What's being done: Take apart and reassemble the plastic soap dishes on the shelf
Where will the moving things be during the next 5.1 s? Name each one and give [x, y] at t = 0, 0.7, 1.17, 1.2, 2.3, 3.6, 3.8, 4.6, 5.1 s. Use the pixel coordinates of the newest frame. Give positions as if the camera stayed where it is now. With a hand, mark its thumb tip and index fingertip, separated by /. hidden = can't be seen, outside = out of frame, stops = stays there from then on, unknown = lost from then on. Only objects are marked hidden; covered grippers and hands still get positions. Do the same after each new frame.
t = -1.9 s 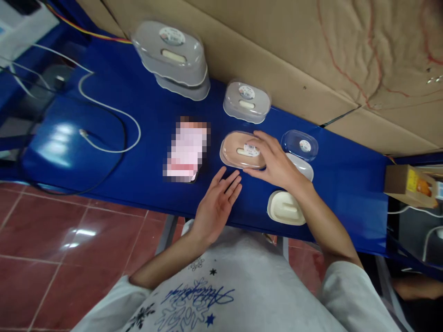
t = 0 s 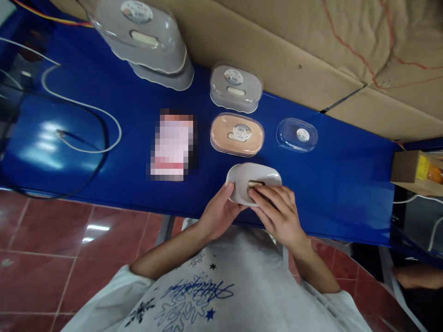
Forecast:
light grey soap dish body: [252, 181] [246, 184] [251, 190] [251, 189] [264, 185] [311, 146] stops
cream soap dish tray: [255, 184] [251, 188] [252, 190] [252, 188] [268, 184] hidden hidden [307, 147] [307, 147]
clear lid with sticker: [297, 135] [297, 135] [294, 147] [294, 148] [270, 184] [314, 144] stops
grey soap dish body: [236, 89] [236, 89] [236, 89] [236, 89] [236, 89] [225, 98] [222, 115] [225, 199] [241, 193]
cream soap dish tray: [236, 91] [236, 91] [236, 91] [236, 91] [236, 91] [229, 100] [224, 117] [226, 199] [225, 204]
clear lid with sticker: [236, 83] [236, 83] [236, 83] [236, 83] [236, 83] [227, 91] [225, 108] [250, 146] [256, 144]
left hand: [234, 180]/[247, 173] [232, 181]/[239, 172] [231, 181]/[240, 175] [231, 180]/[240, 173] [252, 194]/[247, 166] [221, 173]/[217, 153] [182, 150]/[210, 138] [196, 184]/[215, 175] [202, 184]/[225, 171]
right hand: [256, 207]/[248, 191] [250, 212]/[244, 195] [286, 160]/[298, 137] [286, 162]/[297, 138] [265, 201]/[275, 168] [234, 122]/[228, 80] [226, 146]/[220, 92] [254, 170]/[254, 143] [246, 219]/[247, 181]

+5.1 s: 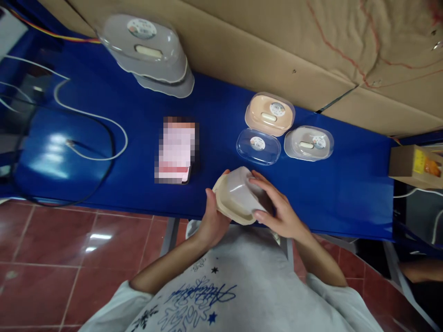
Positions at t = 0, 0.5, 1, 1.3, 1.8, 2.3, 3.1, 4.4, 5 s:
light grey soap dish body: [308, 145] [308, 145] [308, 145] [308, 145] [308, 145] [308, 145] [308, 145] [272, 193] [272, 193]
cream soap dish tray: [306, 145] [306, 145] [306, 145] [306, 145] [306, 145] [306, 145] [306, 145] [272, 193] [273, 194]
clear lid with sticker: [311, 142] [311, 142] [311, 142] [311, 142] [311, 142] [311, 142] [311, 142] [298, 154] [303, 151]
grey soap dish body: [244, 192] [268, 178] [244, 197] [232, 194] [228, 187] [236, 178] [237, 151] [241, 149] [241, 149]
cream soap dish tray: [229, 203] [224, 203] [220, 192] [241, 194] [231, 187] [240, 179] hidden [243, 151] [243, 151]
clear lid with sticker: [258, 147] [258, 147] [258, 147] [258, 147] [256, 155] [241, 176] [238, 148] stops
left hand: [206, 185]/[227, 172] [196, 190]/[214, 187] [210, 185]/[235, 183] [222, 201]/[235, 182] [212, 189]/[220, 173] [220, 179]/[238, 168] [253, 210]/[242, 176] [251, 185]/[269, 183] [249, 185]/[269, 182]
right hand: [250, 217]/[249, 180] [263, 198]/[267, 169] [244, 220]/[246, 184] [236, 221]/[238, 179] [253, 171]/[254, 144] [236, 202]/[244, 162] [239, 173]/[234, 137] [296, 173]/[309, 150] [268, 214]/[274, 180]

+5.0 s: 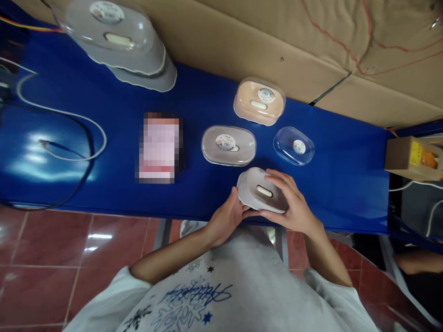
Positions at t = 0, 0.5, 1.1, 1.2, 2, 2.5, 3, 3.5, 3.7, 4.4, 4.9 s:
light grey soap dish body: [262, 191] [271, 176] [271, 166] [274, 167] [239, 191] [240, 190] [243, 193] [240, 188] [241, 188] [243, 185] [243, 189]
cream soap dish tray: [264, 192] [252, 198] [239, 198] [240, 195] [234, 188] [244, 191] [244, 193] [247, 190] [248, 191] [247, 186] [246, 187]
clear lid with sticker: [293, 146] [293, 146] [293, 146] [293, 146] [293, 146] [293, 146] [290, 145] [254, 192] stops
left hand: [236, 183]/[259, 180] [229, 185]/[247, 186] [218, 187]/[239, 181] [217, 186]/[240, 180] [236, 201]/[242, 175] [241, 197]/[239, 173] [233, 189]/[237, 177] [234, 194]/[245, 178] [235, 196]/[249, 181] [232, 201]/[248, 181] [233, 203]/[249, 184]
right hand: [258, 213]/[262, 178] [266, 193]/[275, 167] [266, 182]/[272, 159] [266, 185]/[273, 162] [238, 209]/[246, 185] [236, 208]/[243, 186] [280, 168]/[295, 142] [251, 212]/[267, 175] [246, 214]/[264, 177] [242, 212]/[263, 176] [245, 215]/[263, 175]

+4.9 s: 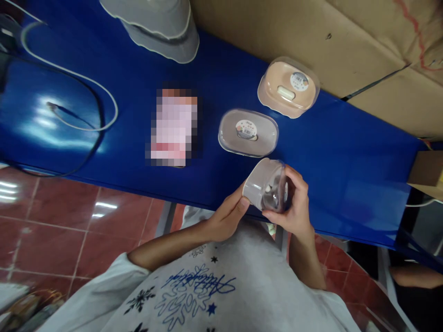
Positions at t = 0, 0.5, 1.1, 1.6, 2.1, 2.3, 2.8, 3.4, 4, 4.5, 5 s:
light grey soap dish body: [262, 184] [262, 180] [264, 180] [294, 169] [324, 103] stops
cream soap dish tray: [266, 182] [265, 182] [284, 174] [297, 170] [321, 106] stops
clear lid with sticker: [275, 187] [274, 183] [275, 184] [299, 169] [329, 100] stops
grey soap dish body: [248, 134] [248, 134] [248, 134] [248, 133] [228, 124] [231, 122] [249, 100] stops
cream soap dish tray: [249, 136] [249, 136] [249, 136] [248, 136] [231, 125] [233, 124] [248, 103] stops
clear lid with sticker: [248, 131] [248, 131] [248, 131] [248, 131] [228, 119] [231, 118] [249, 95] stops
peach soap dish body: [288, 89] [288, 89] [288, 89] [288, 89] [288, 87] [322, 107] [305, 189] [237, 192] [238, 185] [253, 184] [261, 153]
cream soap dish tray: [286, 93] [286, 93] [286, 93] [286, 93] [289, 90] [320, 111] [305, 188] [239, 189] [244, 187] [243, 207] [245, 199]
clear lid with sticker: [292, 83] [292, 83] [292, 83] [292, 83] [294, 80] [328, 103] [311, 190] [271, 166] [294, 128] stops
left hand: [247, 197]/[266, 179] [244, 196]/[264, 178] [247, 196]/[267, 176] [245, 177]/[259, 158] [255, 184]/[274, 165] [257, 181]/[275, 160] [273, 183]/[283, 156] [230, 188]/[226, 155] [245, 205]/[235, 157] [233, 208]/[236, 169] [229, 200]/[239, 192]
right hand: [256, 211]/[285, 171] [249, 208]/[284, 173] [254, 208]/[289, 172] [287, 185]/[302, 155] [298, 112]/[297, 88] [314, 132]/[330, 110] [299, 205]/[317, 185] [272, 187]/[281, 163] [245, 217]/[244, 175] [259, 204]/[258, 174] [262, 176]/[257, 160]

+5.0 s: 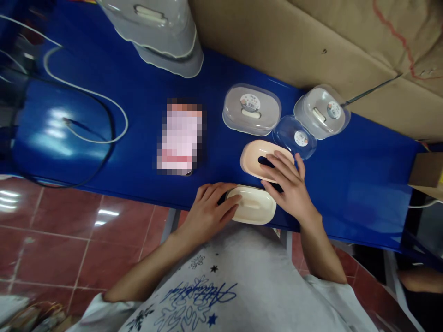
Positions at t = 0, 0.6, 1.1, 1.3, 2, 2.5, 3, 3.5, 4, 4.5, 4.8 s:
light grey soap dish body: [321, 113] [321, 113] [321, 113] [321, 113] [321, 113] [321, 113] [321, 113] [321, 113] [324, 162] [283, 214] [273, 209]
cream soap dish tray: [319, 115] [319, 115] [319, 115] [319, 115] [319, 115] [319, 115] [319, 115] [319, 115] [296, 165] [276, 209] [269, 202]
clear lid with sticker: [325, 110] [325, 110] [325, 110] [325, 110] [325, 110] [325, 110] [325, 110] [325, 110] [333, 160] [330, 183] [319, 161]
peach soap dish body: [265, 160] [268, 161] [267, 156] [245, 177] [246, 175] [254, 180] [251, 179] [256, 163] [263, 151] stops
cream soap dish tray: [251, 205] [239, 194] [233, 188] [232, 195] [246, 175] [259, 182] [256, 179] [253, 163] [259, 151] stops
clear lid with sticker: [296, 137] [296, 137] [296, 137] [296, 137] [292, 141] [262, 181] [260, 179] [259, 162] [265, 149] stops
left hand: [234, 207]/[244, 199] [212, 192]/[226, 173] [207, 179]/[229, 175] [216, 174]/[243, 170] [227, 174]/[239, 161] [239, 174]/[256, 170] [235, 171]/[258, 168] [245, 198]/[261, 185] [264, 205]/[275, 187] [279, 242]/[272, 181] [274, 237]/[262, 175]
right hand: [266, 182]/[261, 167] [240, 221]/[237, 211] [269, 183]/[266, 164] [253, 202]/[246, 184] [281, 163]/[294, 140] [262, 203]/[261, 179] [253, 202]/[260, 180] [283, 160]/[278, 130] [315, 168]/[340, 148] [308, 193]/[328, 172] [303, 179]/[317, 155]

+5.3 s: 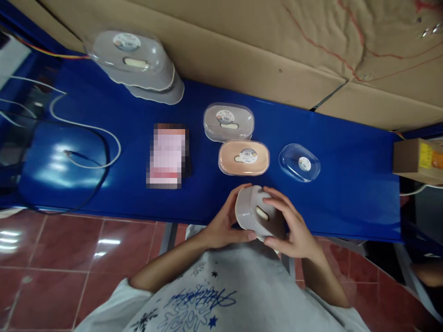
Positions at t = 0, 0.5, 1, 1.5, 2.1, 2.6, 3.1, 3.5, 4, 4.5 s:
light grey soap dish body: [260, 212] [282, 184] [289, 184] [288, 181] [244, 205] [241, 209] [244, 202] [244, 204] [271, 191] [300, 158]
cream soap dish tray: [262, 213] [244, 211] [239, 199] [239, 209] [246, 205] [241, 208] [250, 200] [249, 201] [274, 192] [299, 159]
clear lid with sticker: [300, 162] [300, 162] [300, 162] [300, 162] [300, 162] [296, 160] [254, 205] [253, 206] [282, 194] [304, 155]
peach soap dish body: [244, 158] [244, 158] [244, 158] [244, 158] [244, 158] [244, 158] [244, 158] [244, 158] [244, 158] [246, 188]
cream soap dish tray: [240, 159] [240, 159] [240, 159] [240, 159] [240, 159] [240, 159] [240, 159] [240, 159] [240, 159] [243, 188]
clear lid with sticker: [245, 157] [245, 157] [245, 157] [245, 157] [245, 157] [245, 157] [245, 157] [245, 157] [245, 157] [249, 188]
left hand: [256, 239]/[251, 186] [234, 229]/[233, 192] [211, 209]/[203, 179] [221, 203]/[234, 189] [230, 217]/[234, 194] [218, 204]/[229, 193] [231, 204]/[251, 191] [231, 209]/[250, 193] [249, 211]/[246, 176] [240, 206]/[240, 178]
right hand: [261, 241]/[262, 201] [281, 200]/[283, 180] [244, 219]/[239, 215] [277, 202]/[279, 187] [246, 236]/[234, 228] [290, 172]/[301, 149] [253, 226]/[257, 206] [256, 224]/[262, 204] [271, 209]/[289, 183] [258, 210]/[263, 169]

